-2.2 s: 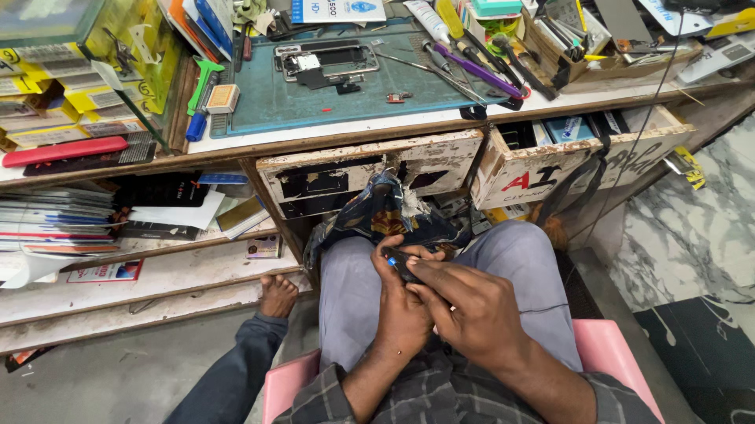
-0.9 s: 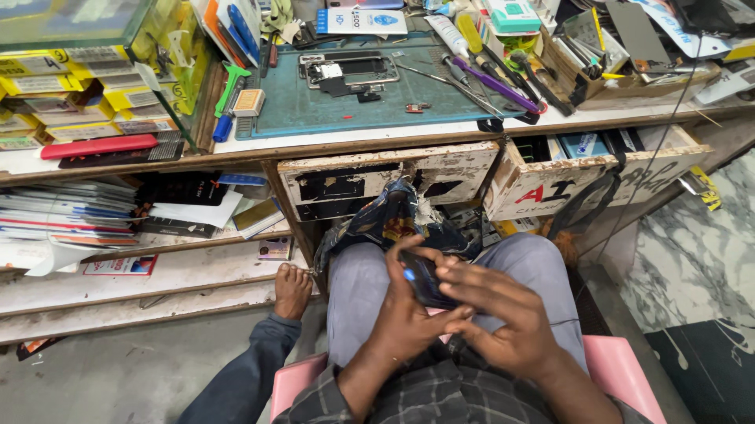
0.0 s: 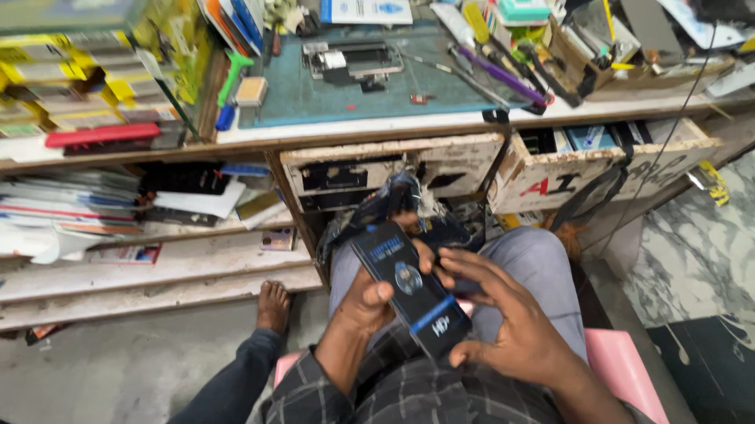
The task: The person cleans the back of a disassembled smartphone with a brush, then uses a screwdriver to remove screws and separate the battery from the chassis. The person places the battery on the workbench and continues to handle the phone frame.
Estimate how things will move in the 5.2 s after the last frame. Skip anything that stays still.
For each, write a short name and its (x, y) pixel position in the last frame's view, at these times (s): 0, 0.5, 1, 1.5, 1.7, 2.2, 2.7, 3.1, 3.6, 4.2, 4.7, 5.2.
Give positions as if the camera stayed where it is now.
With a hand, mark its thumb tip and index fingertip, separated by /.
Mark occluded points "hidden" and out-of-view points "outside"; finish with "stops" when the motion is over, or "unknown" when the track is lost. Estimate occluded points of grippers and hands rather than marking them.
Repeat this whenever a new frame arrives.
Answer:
smartphone frame (chassis): (409, 292) (412, 279) (410, 266) (416, 266) (417, 266) (418, 267) (422, 271) (419, 275) (415, 269) (406, 269) (419, 274) (423, 270)
phone display panel: (410, 289) (414, 275) (410, 262) (415, 262) (416, 262) (420, 266) (425, 270) (424, 274) (428, 267) (474, 247) (502, 153) (475, 79)
left hand: (391, 288)/(414, 215) (392, 264)/(416, 223) (404, 254)/(397, 217) (429, 268)/(400, 215) (433, 268)/(402, 212) (436, 268)/(396, 216) (432, 266)/(413, 229) (427, 265)/(412, 230) (421, 263)/(408, 228) (403, 251)/(400, 222) (416, 259)/(426, 230) (418, 254)/(427, 231)
right hand: (448, 360)/(447, 264) (470, 303)/(440, 286) (465, 339)/(450, 273) (452, 311)/(448, 276) (450, 315)/(446, 276) (447, 309)/(431, 272) (444, 307)/(427, 272) (444, 303)/(426, 270) (455, 292)/(432, 273) (522, 267)/(465, 257) (546, 162)/(500, 149) (500, 91)/(479, 83)

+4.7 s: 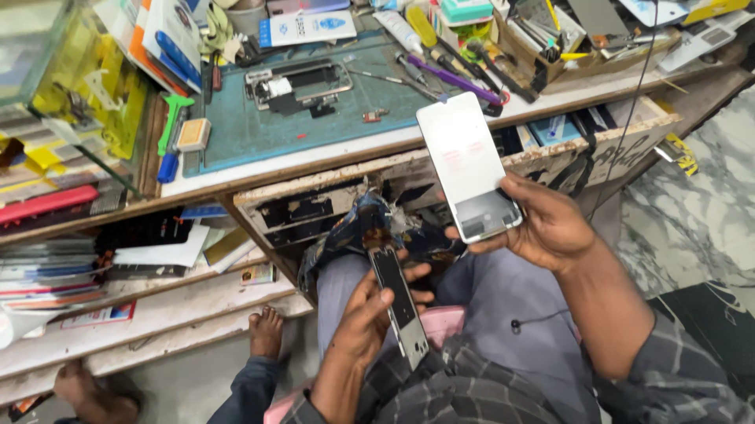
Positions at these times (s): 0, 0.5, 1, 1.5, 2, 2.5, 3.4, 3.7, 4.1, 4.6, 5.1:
smartphone frame (chassis): (399, 304) (404, 295) (411, 283) (421, 282) (419, 284) (397, 282) (388, 292) (388, 293) (387, 291) (389, 293) (391, 296)
phone display panel: (467, 167) (430, 82) (360, 6) (329, 6) (324, 22) (326, 32) stops
black wired earphone: (516, 325) (516, 325) (516, 325) (516, 325) (516, 325) (516, 325) (516, 325) (516, 329) (516, 333) (558, 278) (558, 274)
left hand: (392, 291)/(402, 253) (396, 280)/(405, 251) (408, 278)/(419, 257) (422, 290)/(434, 277) (414, 289)/(433, 288) (370, 261)/(418, 264) (357, 261)/(404, 246) (356, 260)/(408, 255) (359, 259)/(395, 242) (361, 260)/(395, 242) (360, 265)/(412, 264)
right hand: (511, 177)/(463, 166) (456, 105)/(435, 96) (383, 20)/(377, 12) (349, 7)/outside (341, 24)/(336, 10) outside (484, 309)/(485, 299) (513, 336)/(507, 319) (524, 334)/(511, 319) (558, 280)/(558, 270) (557, 282)/(551, 262)

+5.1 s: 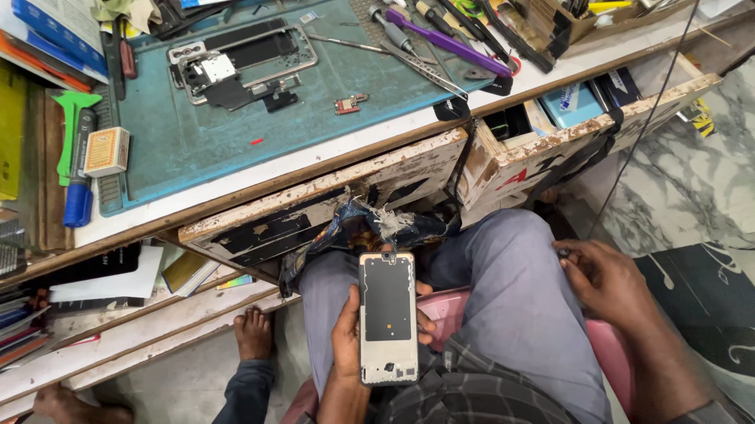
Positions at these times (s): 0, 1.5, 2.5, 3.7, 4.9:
smartphone frame (chassis): (388, 318) (386, 314) (389, 305) (419, 337) (410, 334)
white glue tube: outside outside outside (484, 274) (473, 281)
left hand: (348, 284)/(409, 275) (348, 281)/(387, 250) (344, 275)/(404, 258) (419, 345)/(441, 287) (420, 345)/(442, 292)
right hand: (566, 266)/(558, 243) (570, 258)/(570, 240) outside (506, 275)/(489, 244) (512, 255)/(501, 246)

